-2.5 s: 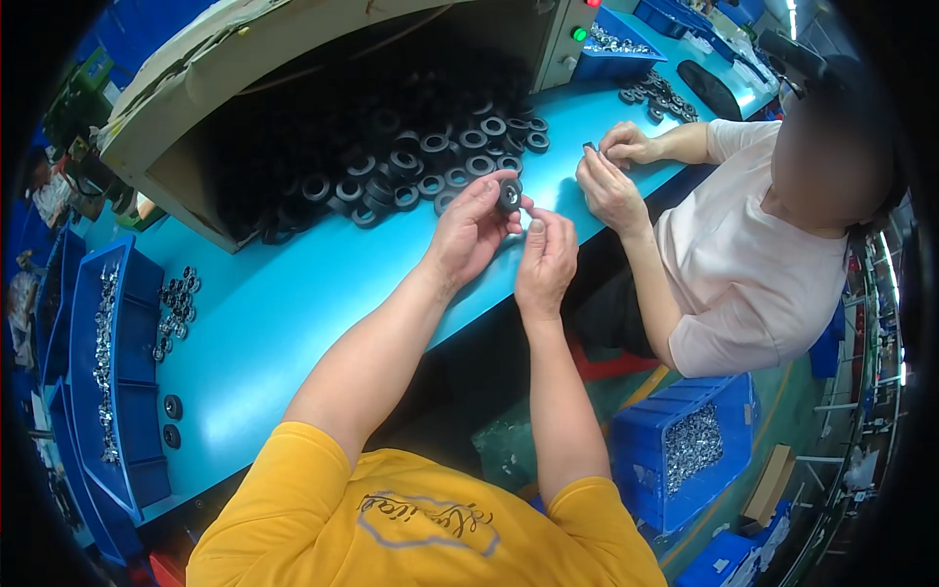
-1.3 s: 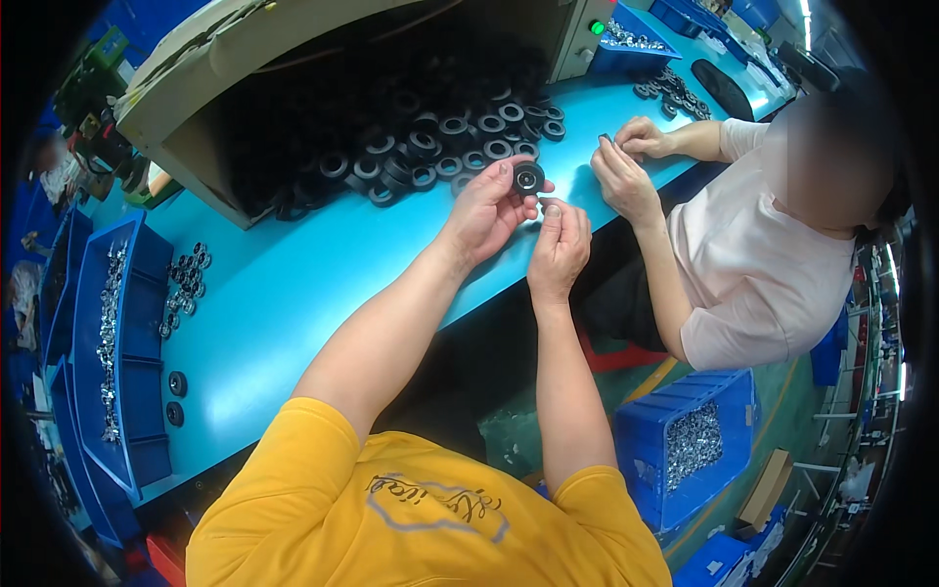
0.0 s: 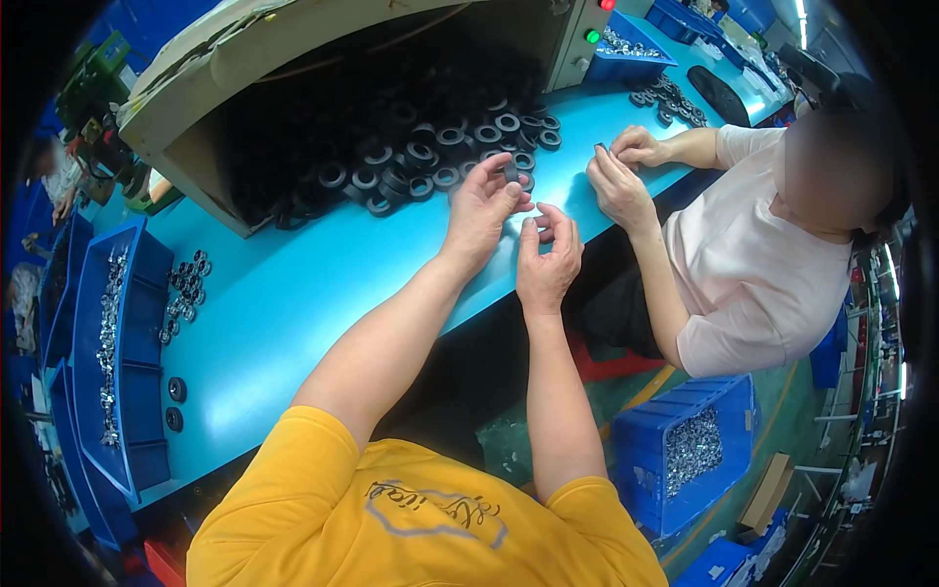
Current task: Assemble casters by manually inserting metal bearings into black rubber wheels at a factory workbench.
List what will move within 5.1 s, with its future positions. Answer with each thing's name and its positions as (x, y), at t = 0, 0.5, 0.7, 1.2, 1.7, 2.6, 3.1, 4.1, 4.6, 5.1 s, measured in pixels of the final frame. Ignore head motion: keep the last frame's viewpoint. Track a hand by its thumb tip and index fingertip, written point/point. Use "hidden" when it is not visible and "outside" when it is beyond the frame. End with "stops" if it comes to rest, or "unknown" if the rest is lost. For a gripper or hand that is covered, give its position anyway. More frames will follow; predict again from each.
black rubber wheel with metal bearing: (508, 178) (516, 181) (512, 180) (500, 172) (509, 181) (515, 187) (514, 187) (516, 192) (519, 197) (518, 200)
left hand: (519, 185)/(513, 159) (532, 195)/(514, 163) (523, 189)/(509, 162) (508, 184)/(504, 158) (527, 192)/(512, 164) (529, 208)/(515, 170) (531, 204)/(513, 175) (534, 201)/(516, 179) (536, 207)/(519, 187) (538, 211)/(521, 191)
right hand: (527, 223)/(540, 208) (581, 175)/(604, 149) (578, 167)/(593, 141) (537, 189)/(533, 171) (534, 188)/(529, 178) (534, 190)/(533, 179) stops

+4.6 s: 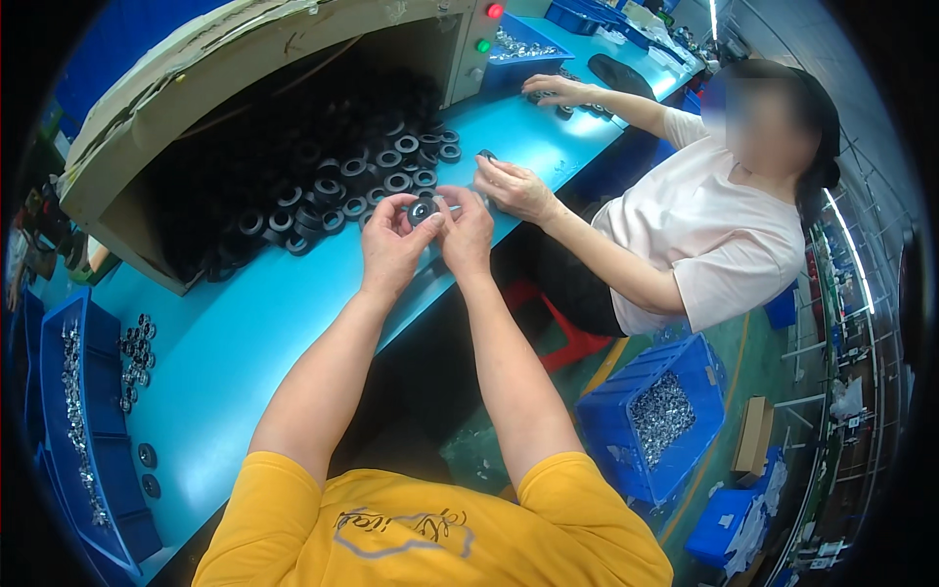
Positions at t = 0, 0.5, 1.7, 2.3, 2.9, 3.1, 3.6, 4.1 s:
black rubber wheel with metal bearing: (423, 213) (423, 216) (175, 360) (148, 407) stops
left hand: (439, 219)/(421, 204) (441, 223)/(423, 207) (194, 364)/(176, 347) (158, 411)/(139, 391) (183, 437)/(178, 426) (148, 450)/(137, 438) (165, 413)/(153, 400) (235, 341)/(233, 326)
right hand: (437, 203)/(441, 194) (437, 201)/(442, 194) (439, 199)/(441, 194) (440, 205)/(441, 197) (213, 343)/(200, 337) (222, 317)/(211, 309) (377, 197)/(378, 183) (313, 231)/(322, 211)

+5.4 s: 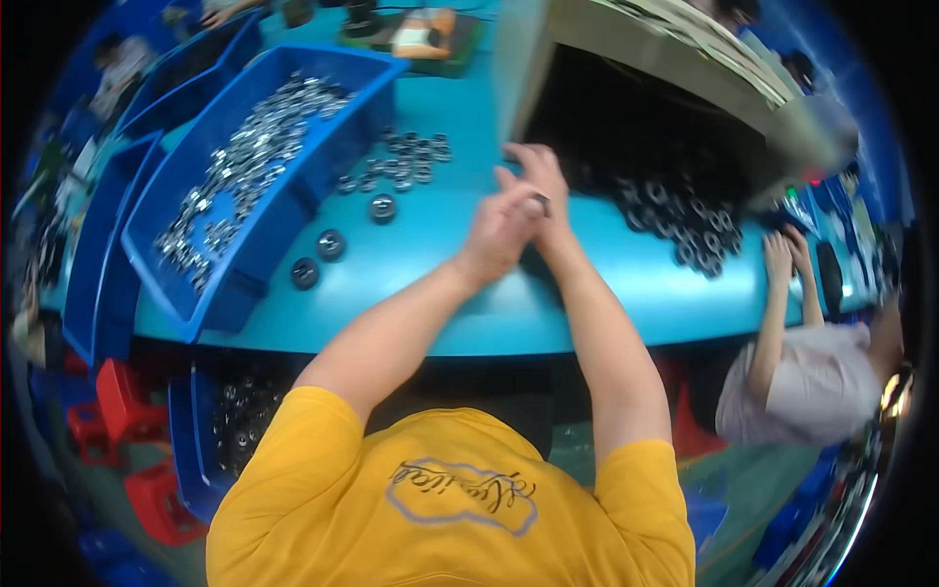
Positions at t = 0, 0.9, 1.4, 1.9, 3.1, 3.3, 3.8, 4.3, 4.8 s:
black rubber wheel: (537, 205) (498, 203) (494, 185) (495, 184) (512, 180) (527, 181) (508, 172) stops
small silver metal bearing: (443, 154) (514, 168) (555, 179) (544, 180) hidden hidden (573, 199) (565, 200) (563, 202)
left hand: (532, 202)/(549, 213) (485, 172)/(514, 192) (489, 160)/(517, 180) (486, 158)/(515, 171) (494, 163)/(512, 161) (523, 172)/(534, 168) (488, 154)/(518, 153) (489, 155)/(519, 151) (476, 145)/(523, 164)
right hand: (501, 176)/(508, 152) (460, 196)/(468, 184) (559, 171)/(540, 177) (546, 183)/(543, 165) (518, 190)/(518, 190) (526, 188)/(528, 191) (542, 182)/(543, 181) (573, 178)/(552, 174) (574, 176)/(550, 176)

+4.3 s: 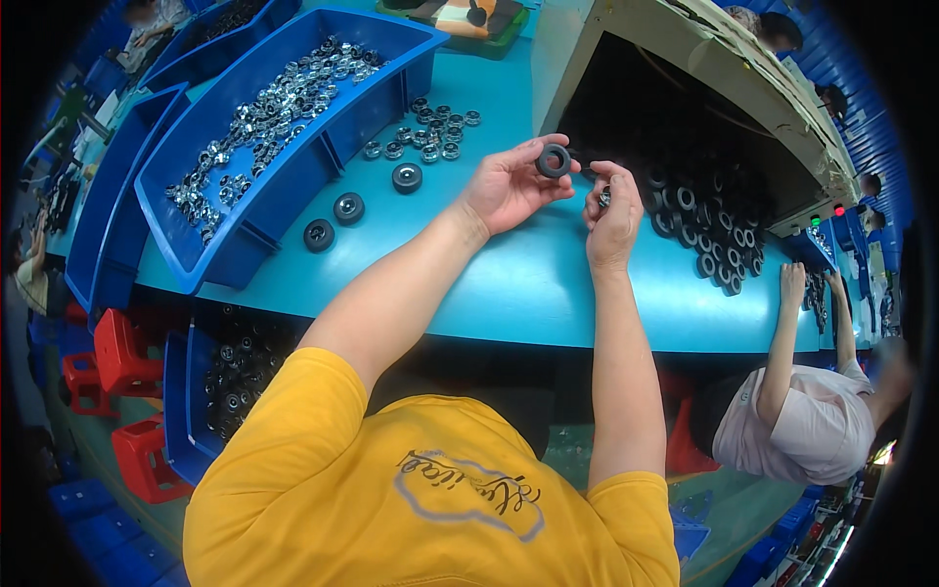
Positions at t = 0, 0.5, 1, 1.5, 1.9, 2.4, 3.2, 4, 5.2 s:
small silver metal bearing: (605, 197) (602, 198) (596, 197) (587, 186) (580, 177) (572, 178) (570, 181) (559, 173) hidden
left hand: (534, 138)/(564, 140) (522, 127)/(567, 153) (523, 136)/(558, 163) (526, 138)/(558, 163) (528, 139)/(562, 158) (537, 144)/(568, 161) (551, 154)/(576, 167) (556, 158)/(573, 159) (549, 175)/(558, 163)
right hand: (615, 175)/(594, 168) (616, 174)/(592, 170) (611, 173)/(586, 171) (591, 172)/(586, 168) (559, 183)/(576, 165) (556, 188)/(576, 170) (552, 192)/(576, 178) (568, 181)/(577, 161) (558, 183)/(560, 170)

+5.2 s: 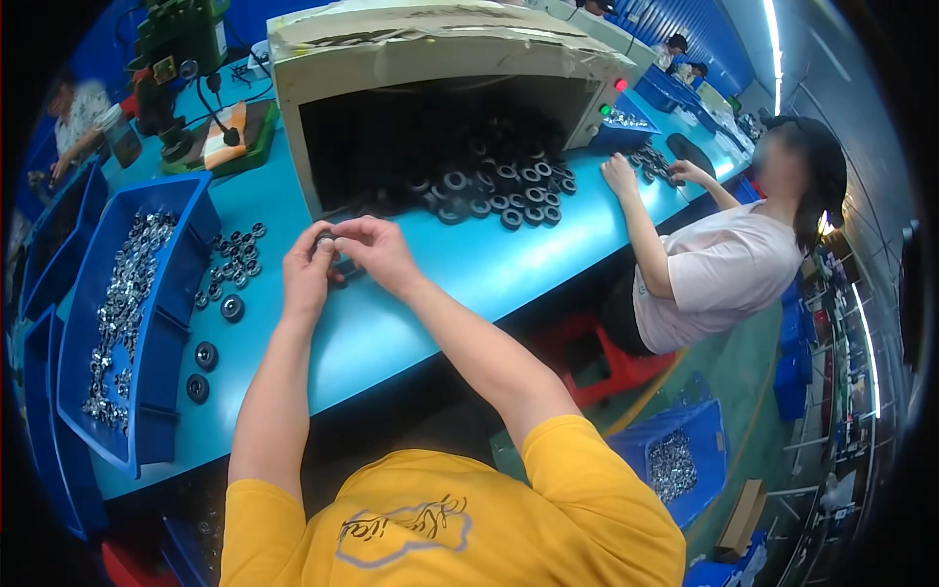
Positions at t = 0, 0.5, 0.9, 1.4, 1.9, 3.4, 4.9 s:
black rubber wheel: (326, 241) (333, 236) (333, 242) (337, 245) (335, 246) (330, 252) (347, 239)
left hand: (329, 240)/(333, 225) (336, 241)/(342, 226) (338, 254)/(339, 227) (338, 262)/(337, 226) (343, 258)/(340, 227) (338, 258)/(341, 228) (348, 257)/(344, 223)

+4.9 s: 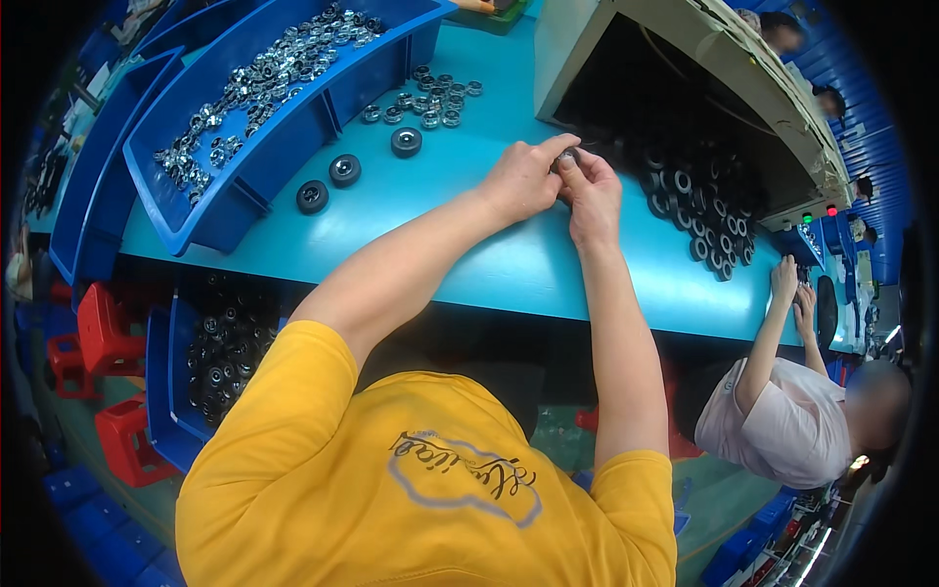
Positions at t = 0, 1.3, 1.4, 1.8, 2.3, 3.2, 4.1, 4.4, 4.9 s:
black rubber wheel: (566, 158) (563, 154) (565, 157) (581, 160) (568, 153) (747, 262) (753, 299) stops
small silver metal bearing: hidden hidden hidden hidden (568, 153) (747, 262) (752, 290) (753, 299) hidden
left hand: (557, 176)/(573, 142) (562, 180)/(579, 144) (564, 180)/(579, 145) (574, 173)/(588, 143) (569, 166)/(583, 143) (574, 196)/(587, 168) (578, 196)/(588, 176) stops
right hand: (562, 156)/(563, 152) (566, 154)/(563, 148) (566, 154)/(566, 148) (581, 152)/(571, 143) (575, 154)/(571, 147) (750, 270)/(752, 259) (750, 301)/(761, 301) (739, 298)/(760, 293) (748, 294)/(759, 296)

